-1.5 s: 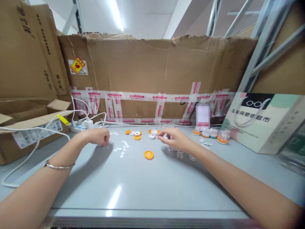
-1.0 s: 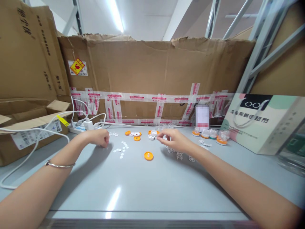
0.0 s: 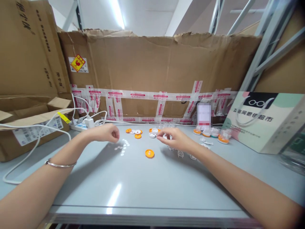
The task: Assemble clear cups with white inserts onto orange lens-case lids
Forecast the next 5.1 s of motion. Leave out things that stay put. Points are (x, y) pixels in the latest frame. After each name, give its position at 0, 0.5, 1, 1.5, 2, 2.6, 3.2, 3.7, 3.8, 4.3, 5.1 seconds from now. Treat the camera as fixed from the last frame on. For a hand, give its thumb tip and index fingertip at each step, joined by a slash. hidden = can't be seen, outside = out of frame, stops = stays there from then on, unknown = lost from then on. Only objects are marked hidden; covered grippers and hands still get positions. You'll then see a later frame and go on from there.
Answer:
small white pinion: hidden hidden (146, 145) (149, 148) (150, 151) (149, 155) stops
left hand: (114, 140)/(115, 142) (143, 146)/(143, 147) (146, 146)/(146, 147) (148, 149)/(147, 151) (147, 150)/(149, 151) (147, 154)/(149, 154) (149, 155)/(149, 155) (149, 154)/(148, 156) (149, 155)/(148, 156) (149, 156)/(148, 154) (142, 144)/(144, 144)
right hand: (159, 139)/(158, 140) (146, 154)/(146, 153) (148, 146)/(148, 149) (150, 149)/(150, 151) (151, 151)/(151, 152) (151, 154)/(150, 156) (152, 154)/(152, 157) (151, 155)/(150, 156) (151, 155)/(151, 156) (150, 156)/(153, 155) (153, 152)/(152, 149)

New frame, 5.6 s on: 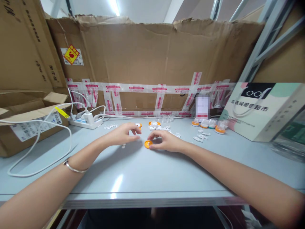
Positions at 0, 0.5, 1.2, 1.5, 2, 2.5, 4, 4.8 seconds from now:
small white gear: hidden (118, 141) (120, 140) (130, 140) (145, 140) hidden (146, 143) (146, 143)
small white gear: hidden hidden hidden hidden hidden hidden (122, 140) (147, 133)
left hand: (141, 140)/(142, 137) (115, 139)/(116, 140) (116, 142)/(116, 141) (113, 139)/(115, 141) (143, 140)/(144, 142) (145, 142)/(146, 146) (120, 141)/(121, 141) (149, 133)/(147, 133)
right hand: (150, 148)/(148, 142) (150, 145)/(147, 146) (150, 144)/(149, 142) (150, 145)/(149, 141) (150, 145)/(148, 141) (150, 145)/(148, 141) (153, 135)/(152, 135) (149, 136)/(147, 134)

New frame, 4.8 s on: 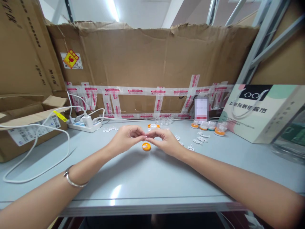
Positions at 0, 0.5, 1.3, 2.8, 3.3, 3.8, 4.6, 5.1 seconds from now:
small white gear: (145, 137) (144, 146) (147, 148) stops
round white cap insert: hidden hidden hidden hidden hidden hidden (147, 127) (143, 135)
left hand: (146, 136)/(145, 137) (142, 147)/(144, 148) (140, 150)/(145, 150) (135, 134)/(138, 130) (133, 134)/(138, 130) (133, 134)/(138, 130) (136, 131)/(139, 129) (142, 131)/(142, 134)
right hand: (147, 140)/(145, 137) (151, 143)/(150, 144) (150, 147)/(149, 149) unknown

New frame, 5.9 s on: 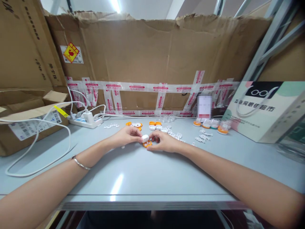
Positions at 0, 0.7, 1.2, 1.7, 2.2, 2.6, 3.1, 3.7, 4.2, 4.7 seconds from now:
orange lens-case lid: (147, 144) (146, 145) (146, 146) (146, 147) (148, 147) (147, 146) (148, 137) (148, 127) (147, 130) (147, 140)
round white cap insert: (145, 138) (147, 141) (148, 141) (147, 143) (148, 143) (148, 142) (147, 135) (145, 125) (146, 128) (147, 137)
left hand: (145, 140)/(143, 140) (145, 143)/(145, 144) (142, 141)/(145, 146) (140, 141)/(144, 148) (147, 148)/(148, 147) (145, 147)/(146, 147) (145, 140)/(147, 139) (145, 131)/(147, 129) (146, 132)/(148, 132) (148, 143)/(148, 136)
right hand: (147, 150)/(148, 142) (145, 150)/(149, 143) (145, 150)/(149, 143) (149, 151)/(147, 144) (149, 149)/(148, 144) (150, 148)/(148, 143) (148, 142)/(146, 137) (148, 130)/(146, 128) (150, 127)/(146, 127) (145, 136)/(145, 136)

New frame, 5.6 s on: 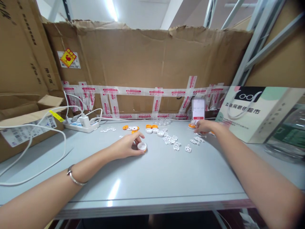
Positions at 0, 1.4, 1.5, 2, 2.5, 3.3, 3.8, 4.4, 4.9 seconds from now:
white lattice lens basket: hidden hidden hidden (171, 131) (147, 130) (145, 131) stops
left hand: (144, 152)/(146, 140) (142, 132)/(141, 127) (140, 130)/(139, 121) (139, 128)/(138, 118) (143, 134)/(148, 129) (142, 135)/(146, 131) (144, 135)/(147, 130) (146, 138)/(148, 126) (146, 137)/(145, 129)

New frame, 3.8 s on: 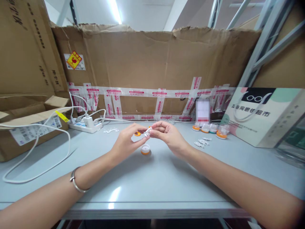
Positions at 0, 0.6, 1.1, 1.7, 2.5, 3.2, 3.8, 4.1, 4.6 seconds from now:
white lattice lens basket: hidden hidden (176, 143) (176, 142) (154, 139) (151, 135) (148, 138) (149, 137) (149, 135)
left hand: (148, 137)/(150, 131) (149, 139)/(152, 128) (149, 139)/(149, 130) (150, 142)/(150, 133) (150, 144)/(153, 134) (149, 140)/(152, 131) stops
right hand: (150, 131)/(153, 128) (152, 132)/(153, 126) (164, 126)/(168, 125) (176, 141)/(177, 141) (151, 134)/(151, 136) (151, 133)/(149, 132) (148, 136)/(146, 134) (147, 136)/(147, 134) (150, 130)/(146, 132)

